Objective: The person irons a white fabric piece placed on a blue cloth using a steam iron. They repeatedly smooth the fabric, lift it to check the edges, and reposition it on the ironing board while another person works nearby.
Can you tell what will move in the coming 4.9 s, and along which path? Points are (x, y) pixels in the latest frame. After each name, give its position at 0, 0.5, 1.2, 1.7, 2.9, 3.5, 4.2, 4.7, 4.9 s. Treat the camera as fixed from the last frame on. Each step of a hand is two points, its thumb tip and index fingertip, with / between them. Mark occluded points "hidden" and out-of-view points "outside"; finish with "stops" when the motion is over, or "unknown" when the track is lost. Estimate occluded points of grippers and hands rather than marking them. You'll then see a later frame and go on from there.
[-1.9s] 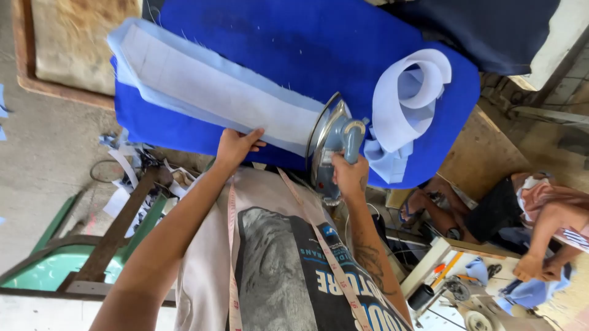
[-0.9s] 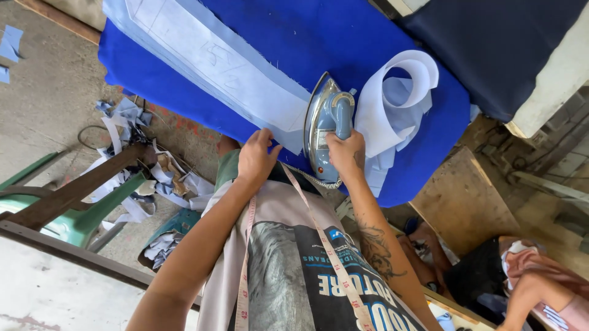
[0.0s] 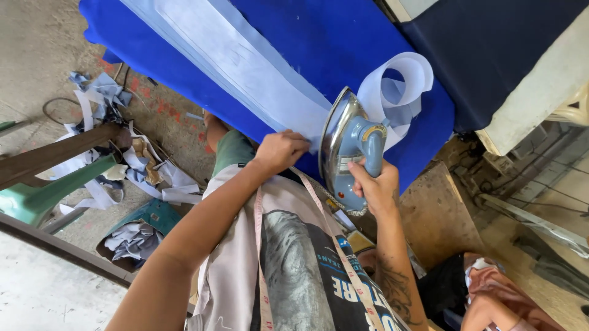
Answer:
blue and chrome iron: (350, 149) (291, 130) (219, 76) (182, 45) outside (154, 25) outside (187, 41) (187, 40)
white and light blue fabric strip: (248, 66) (233, 52) stops
left hand: (306, 150)/(308, 150) (174, 105)/(176, 100) (81, 6)/(103, 31) (81, 2)/(102, 22) (79, 0)/(101, 24) (83, 3)/(104, 25) (86, 6)/(105, 28) stops
right hand: (350, 163)/(358, 170) (292, 139)/(303, 144) (218, 94)/(232, 102) (180, 64)/(194, 74) (136, 7)/(144, 21) (156, 46)/(164, 58) outside (183, 64)/(197, 78) (182, 62)/(198, 77)

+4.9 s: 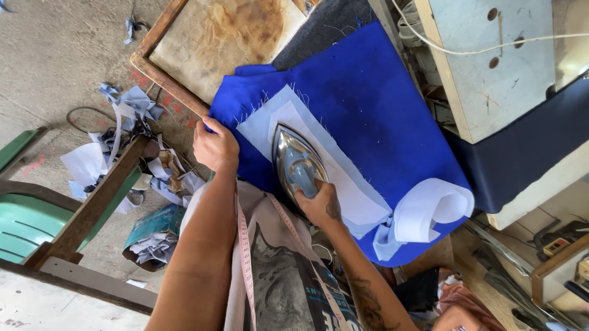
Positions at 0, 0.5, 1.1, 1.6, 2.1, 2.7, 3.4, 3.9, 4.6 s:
blue and chrome iron: (298, 165) (288, 142) (288, 141) (288, 140) (289, 137) (299, 154) (288, 147) (298, 173) (292, 146)
right hand: (297, 190)/(304, 198) (286, 168)/(292, 173) (285, 163)/(290, 168) (282, 161)/(286, 165) (284, 157)/(285, 163) (299, 173)/(301, 178) (292, 172)/(297, 178) (299, 196)/(304, 198) (295, 169)/(299, 178)

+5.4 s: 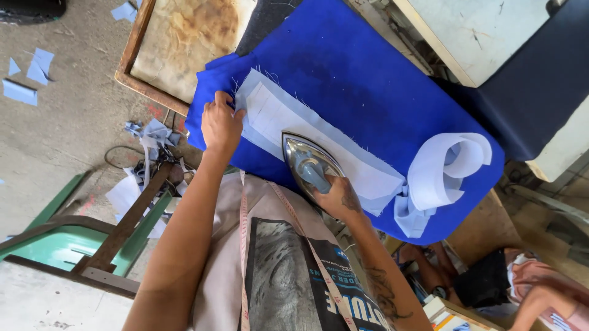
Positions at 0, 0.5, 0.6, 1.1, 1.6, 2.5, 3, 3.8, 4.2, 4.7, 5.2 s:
blue and chrome iron: (311, 167) (320, 176) (319, 175) (307, 163) (282, 138) (294, 149) (325, 182) (323, 184) (311, 166) (341, 171) (371, 198)
white and light blue fabric strip: (315, 138) (318, 138) (318, 138) (320, 141) (319, 144) (320, 141) (317, 145) (319, 144) (322, 143) (321, 147) (323, 151)
left hand: (243, 115)/(229, 104) (247, 116)/(235, 100) (250, 116)/(240, 99) (252, 113)/(246, 102) (237, 126)/(234, 120) (244, 124)/(233, 122) (261, 136)/(236, 121) (258, 138)/(244, 133) (258, 132)/(243, 135) (266, 136)/(255, 142) (263, 136)/(250, 150)
right hand: (312, 188)/(319, 194) (321, 194)/(329, 198) (321, 194)/(327, 197) (308, 182)/(316, 186) (280, 155)/(288, 157) (298, 165)/(300, 164) (326, 199)/(331, 199) (325, 203)/(328, 191) (313, 183)/(317, 178) (342, 186)/(342, 190) (370, 206)/(367, 210)

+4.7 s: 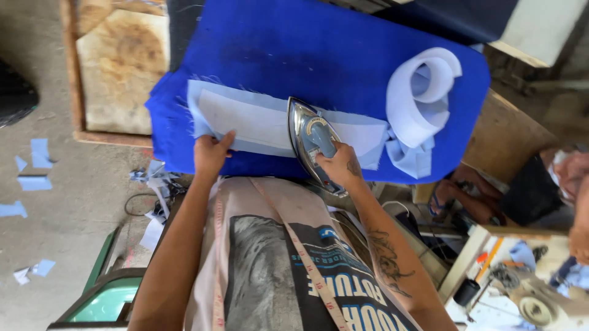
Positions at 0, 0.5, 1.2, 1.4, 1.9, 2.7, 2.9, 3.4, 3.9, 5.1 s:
blue and chrome iron: (315, 141) (357, 155) (357, 156) (364, 151) (349, 165) (376, 188) (375, 180) (359, 165) (338, 157) (249, 148)
white and light blue fabric strip: (283, 125) (287, 128) (269, 128) (269, 128) (262, 130) (260, 131) (261, 133) (264, 131) (266, 132) (263, 126)
left hand: (232, 136)/(225, 146) (230, 137)/(224, 155) (166, 129)/(139, 128) (240, 122)/(237, 116) (282, 140)/(287, 115) (284, 156)/(292, 120) (284, 153)/(294, 119) (263, 153)/(275, 114) (249, 149)/(256, 113) (181, 136)/(174, 132)
right hand: (320, 155)/(324, 159) (358, 164)/(358, 168) (355, 160)/(357, 166) (362, 154)/(364, 161) (352, 173)/(352, 175) (369, 195)/(374, 200) (368, 190)/(373, 194) (362, 177)/(367, 169) (345, 168)/(349, 160) (252, 165)/(257, 158)

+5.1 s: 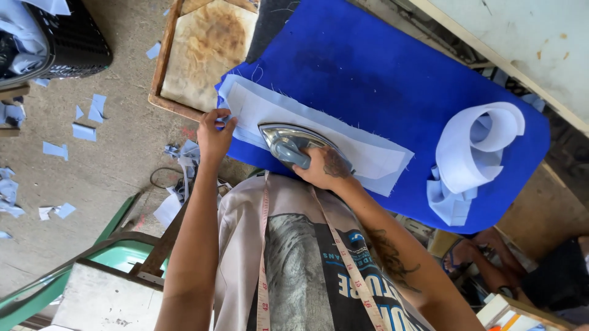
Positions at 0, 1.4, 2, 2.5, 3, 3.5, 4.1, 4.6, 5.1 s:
blue and chrome iron: (294, 147) (282, 121) (376, 167) (391, 193) (398, 188) (403, 185) (410, 220) (397, 206) (394, 200)
white and light blue fabric strip: (313, 131) (302, 126) (310, 136) (307, 137) (308, 138) (306, 138) (310, 142) (314, 144) (321, 149)
left hand: (234, 120)/(229, 115) (219, 125)/(208, 120) (333, 128)/(339, 116) (343, 139)/(344, 130) (351, 147)/(354, 136) (351, 143)/(355, 140) (359, 153)/(362, 148) (355, 146)/(360, 144) (338, 145)/(336, 139)
right hand: (294, 163)/(298, 158) (281, 131)/(287, 128) (377, 174)/(375, 183) (388, 203)/(387, 204) (396, 196)/(396, 197) (402, 192)/(400, 194) (407, 229)/(412, 234) (394, 215)/(397, 220) (389, 211)/(392, 215)

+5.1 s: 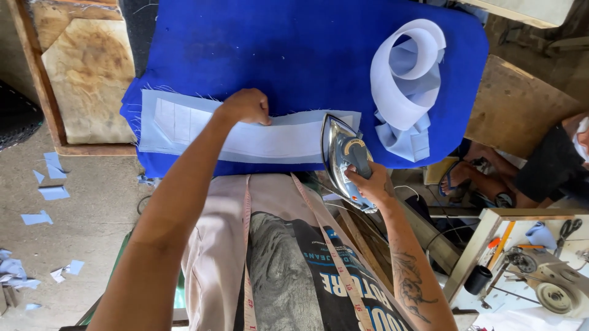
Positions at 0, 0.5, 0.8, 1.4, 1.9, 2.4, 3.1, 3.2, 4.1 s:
blue and chrome iron: (347, 160) (319, 152) (299, 150) (251, 153) (223, 153) (189, 153) (161, 150) (157, 148) (186, 148)
white and light blue fabric strip: (250, 136) (250, 139) (244, 135) (235, 128) (236, 126) (225, 130) (231, 133) (232, 131) (219, 133)
left hand: (270, 124)/(268, 118) (206, 134)/(201, 114) (170, 139)/(164, 112) (162, 144)/(146, 132) (167, 150)/(155, 144) (167, 153)/(159, 151) (165, 154)/(160, 152) (164, 154)/(160, 152) (154, 158)/(155, 158)
right hand: (345, 173)/(349, 175) (319, 169)/(336, 178) (302, 167)/(319, 171) (255, 171)/(271, 170) (231, 171)/(245, 169) (196, 168)/(210, 165) (162, 161)/(177, 154) (157, 160)/(173, 153) (191, 160)/(204, 159)

